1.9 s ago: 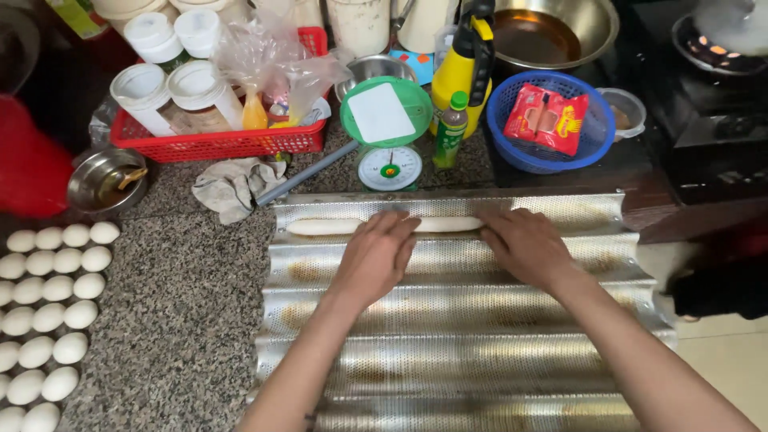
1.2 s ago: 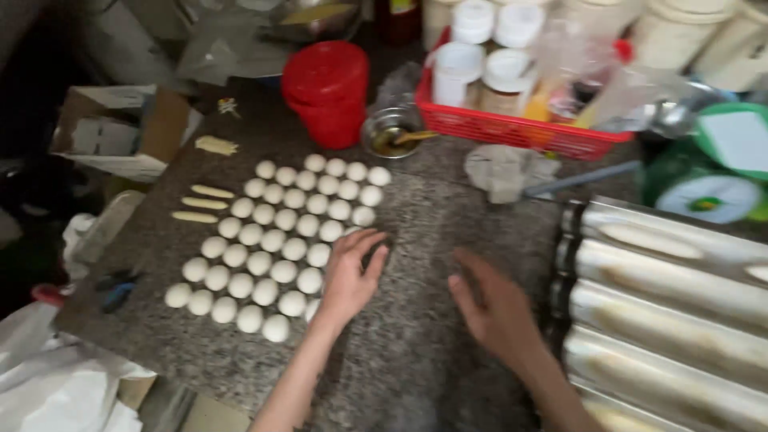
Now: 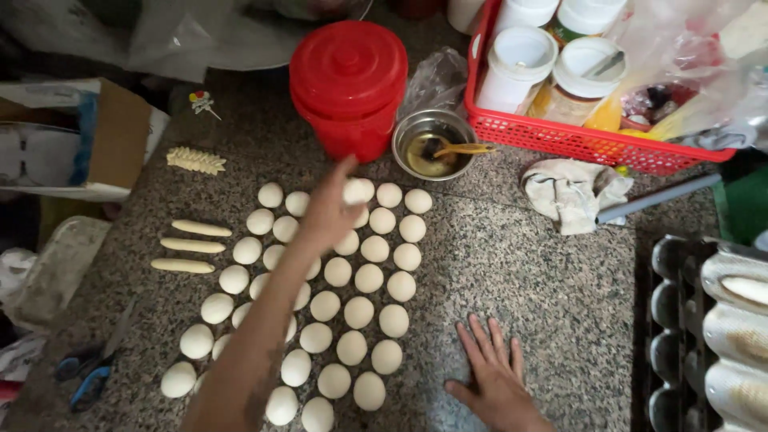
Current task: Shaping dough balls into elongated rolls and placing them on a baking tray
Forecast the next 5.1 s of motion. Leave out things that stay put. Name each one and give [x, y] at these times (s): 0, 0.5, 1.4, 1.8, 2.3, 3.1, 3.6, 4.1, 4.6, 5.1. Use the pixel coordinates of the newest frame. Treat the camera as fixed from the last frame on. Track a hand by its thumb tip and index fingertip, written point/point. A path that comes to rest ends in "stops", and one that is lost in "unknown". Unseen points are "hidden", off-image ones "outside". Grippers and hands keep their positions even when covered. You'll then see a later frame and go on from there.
white dough piece: [355, 192] [498, 376] [565, 418] [528, 413] [540, 409] [496, 377] [498, 367] [492, 374] stops
left hand: [367, 209]/[359, 165] [520, 414]/[501, 335] [553, 426]/[539, 416] [501, 389]/[523, 412] [540, 393]/[538, 391] [474, 422]/[487, 393] [492, 400]/[497, 369] [492, 395]/[491, 370] [491, 395]/[495, 367] [486, 409]/[491, 376]
right hand: [447, 379]/[459, 326] [501, 373]/[497, 361] [598, 398]/outside [522, 400]/[516, 426] [584, 374]/[526, 368] outside/[498, 399] [496, 403]/[493, 373] [501, 405]/[500, 375] [494, 408]/[497, 378] [495, 414]/[495, 384]

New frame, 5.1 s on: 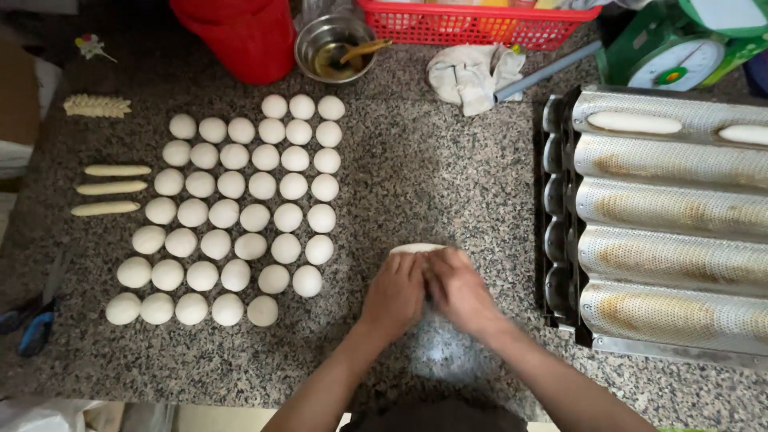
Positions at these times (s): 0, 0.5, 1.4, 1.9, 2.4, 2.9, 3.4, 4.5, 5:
white dough piece: [418, 250] [422, 255] [420, 256] [421, 261] [419, 262] [418, 267] [419, 266] [412, 319] [422, 321]
left hand: [420, 279]/[422, 252] [424, 291]/[422, 263] [422, 295]/[422, 266] [421, 299]/[421, 270] [420, 293]/[420, 266] [419, 305]/[419, 278] [417, 301]/[419, 272] [429, 339]/[408, 297] [427, 326]/[423, 289]
right hand: [430, 284]/[428, 261] [426, 299]/[424, 272] [427, 296]/[423, 271] [427, 302]/[424, 276] [431, 292]/[430, 269] [424, 306]/[421, 278] [426, 307]/[425, 282] [413, 330]/[418, 291] [421, 325]/[424, 292]

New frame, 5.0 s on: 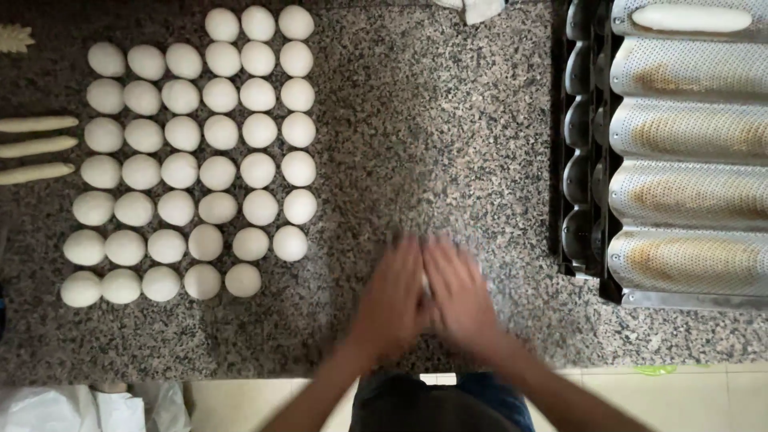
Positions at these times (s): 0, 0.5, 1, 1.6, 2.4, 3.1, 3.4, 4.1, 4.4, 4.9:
white dough piece: [425, 282] [415, 221] hidden hidden [430, 286] [709, 249] outside outside outside outside
left hand: [431, 287]/[425, 247] [433, 173]/[412, 138] [429, 228]/[417, 184] [439, 269]/[423, 225] [411, 295]/[414, 262] [666, 279]/[697, 226] outside outside outside outside
right hand: [424, 285]/[426, 248] [421, 182]/[432, 141] [427, 233]/[429, 190] [435, 275]/[437, 232] [448, 305]/[447, 269] [711, 257]/[689, 230] outside outside outside outside

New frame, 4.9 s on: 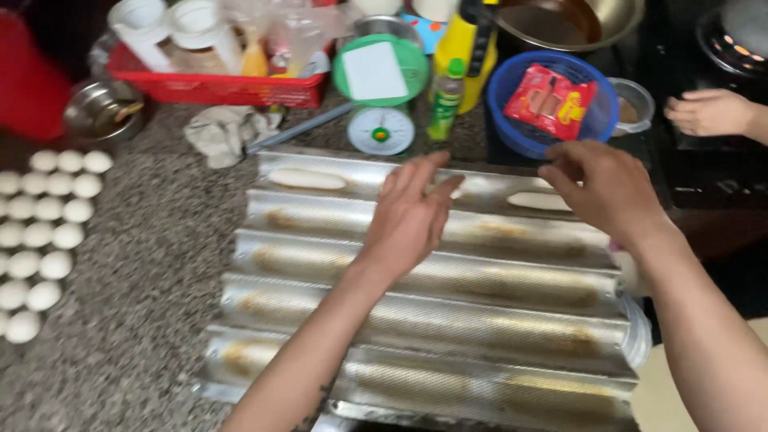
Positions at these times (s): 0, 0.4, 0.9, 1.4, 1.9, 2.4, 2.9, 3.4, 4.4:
white dough piece: [44, 161] [44, 161] [44, 161] [97, 168] [29, 171] [87, 295] [77, 303] [67, 301] outside
left hand: [441, 206]/[459, 180] [105, 236]/[100, 209] outside [90, 158]/[94, 172] [31, 167]/[31, 149] [42, 274]/[87, 267] [69, 296]/[96, 293] [41, 308]/[101, 312] outside
right hand: [546, 173]/[548, 164] [373, 126]/[376, 137] [162, 264]/[178, 241] [125, 296]/[170, 250] [120, 263]/[145, 246] [95, 296]/[105, 287] [67, 309]/[75, 312] [72, 289]/[74, 308] [228, 276]/[227, 284]

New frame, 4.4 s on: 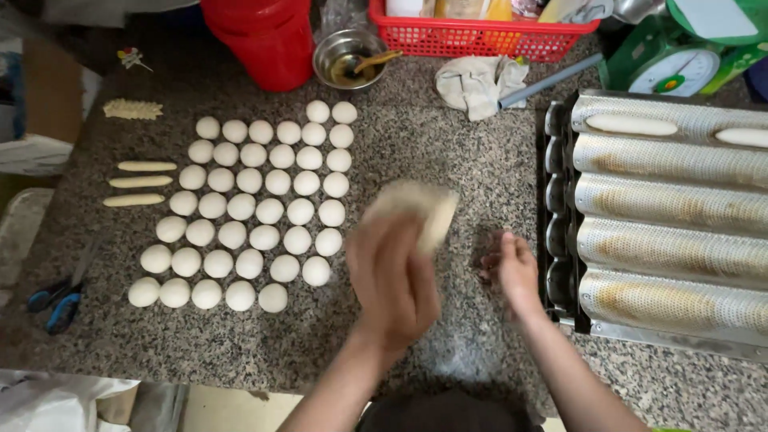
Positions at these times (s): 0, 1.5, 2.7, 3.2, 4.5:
white dough piece: [418, 214] hidden [423, 262] [420, 270] [419, 274]
left hand: [435, 236]/[444, 218] [423, 275]/[428, 250] [423, 290]/[423, 267] [420, 300]/[421, 275] [419, 314]/[422, 285]
right hand: [505, 231]/[489, 240] [434, 286]/[430, 260] [428, 297]/[427, 273] [428, 305]/[426, 282] [426, 309]/[424, 284]

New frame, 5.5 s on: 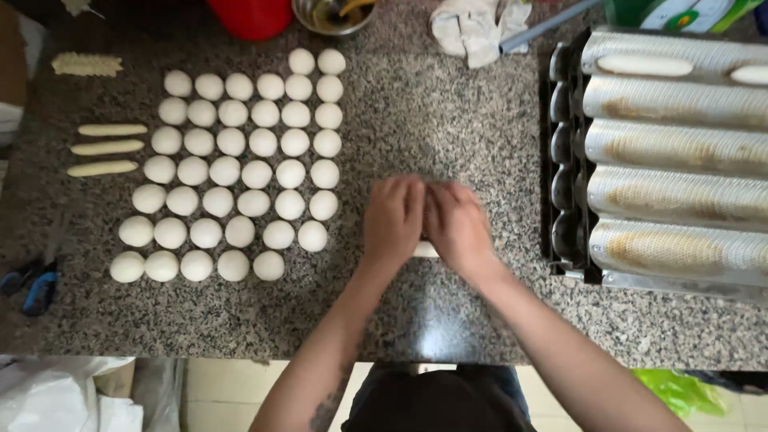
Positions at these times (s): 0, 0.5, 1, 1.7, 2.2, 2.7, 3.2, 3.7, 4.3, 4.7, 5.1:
white dough piece: [425, 250] [416, 280] [432, 296] [438, 299] [432, 268] [427, 241] [436, 293] [473, 283] [707, 177] [715, 112] [698, 118]
left hand: [423, 187]/[416, 205] [429, 289]/[411, 251] [436, 320]/[426, 275] [448, 328]/[434, 284] [440, 231]/[427, 194] [435, 198]/[417, 168] [410, 304]/[399, 260] [459, 295]/[468, 276] [676, 192]/[686, 175] [681, 124]/[695, 107] [659, 130]/[672, 111]
right hand: [426, 210]/[427, 191] [423, 289]/[421, 250] [428, 318]/[428, 275] [437, 325]/[432, 285] [425, 236]/[430, 199] [432, 203]/[437, 171] [454, 315]/[464, 262] [486, 302]/[483, 282] [734, 189]/[721, 175] [740, 122]/[728, 110] [737, 126]/[724, 111]

